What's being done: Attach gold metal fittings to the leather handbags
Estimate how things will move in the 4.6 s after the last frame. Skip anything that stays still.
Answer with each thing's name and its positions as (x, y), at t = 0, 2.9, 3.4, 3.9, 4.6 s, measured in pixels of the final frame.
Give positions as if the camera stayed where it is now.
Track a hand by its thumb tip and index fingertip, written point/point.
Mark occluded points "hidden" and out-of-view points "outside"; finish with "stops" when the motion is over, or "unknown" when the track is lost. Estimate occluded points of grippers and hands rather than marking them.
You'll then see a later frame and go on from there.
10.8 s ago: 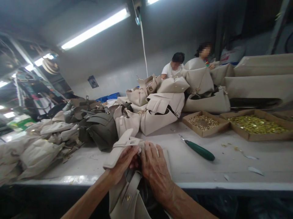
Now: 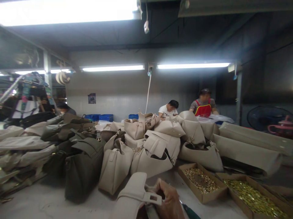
beige leather handbag: (140, 200) outside outside (167, 103) (164, 113)
right hand: (150, 191)/(156, 198) outside unknown

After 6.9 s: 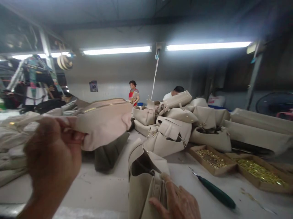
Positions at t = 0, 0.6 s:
beige leather handbag: (146, 182) (172, 177)
beige zippered fabric pouch: (105, 123) (180, 136)
left hand: (93, 126)/(82, 130) (151, 118)/(148, 132)
right hand: (153, 191)/(159, 173) (201, 137)/(197, 128)

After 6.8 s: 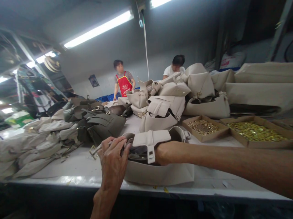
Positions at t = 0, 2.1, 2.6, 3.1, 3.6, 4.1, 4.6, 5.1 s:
beige leather handbag: (157, 161) hidden (147, 161) (137, 162) (139, 161) (144, 166) (155, 163) (155, 163)
beige zippered fabric pouch: (137, 152) hidden (142, 151) (125, 155) (128, 153) (130, 161) (138, 163) (137, 160)

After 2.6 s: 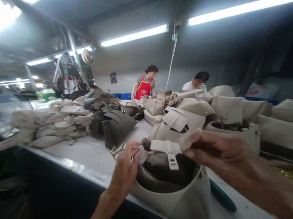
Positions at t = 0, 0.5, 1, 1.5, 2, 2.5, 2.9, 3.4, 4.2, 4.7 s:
beige leather handbag: (169, 182) (154, 177) (155, 176) (160, 184) (170, 184) (171, 184) (168, 184) (167, 183) (166, 179) (165, 181)
beige zippered fabric pouch: (158, 165) (141, 164) (144, 163) (144, 172) (150, 177) (150, 173) (146, 173) (146, 175) stops
left hand: (141, 150)/(142, 145) (133, 147)/(134, 147) (134, 148)/(135, 147) (127, 161)/(130, 159) (130, 160)/(133, 151) (134, 152)/(136, 154) (133, 150)/(137, 155) (132, 152)/(136, 160) (134, 153)/(136, 159) (134, 153)/(137, 155)
right hand: (185, 151)/(185, 154) (134, 147)/(137, 149) (135, 144)/(137, 147) (139, 150)/(141, 153) (141, 151)/(143, 154) (141, 154)/(143, 155) (140, 160)/(139, 162) (138, 159)/(140, 159) (137, 158)/(139, 160) (138, 157)/(144, 157)

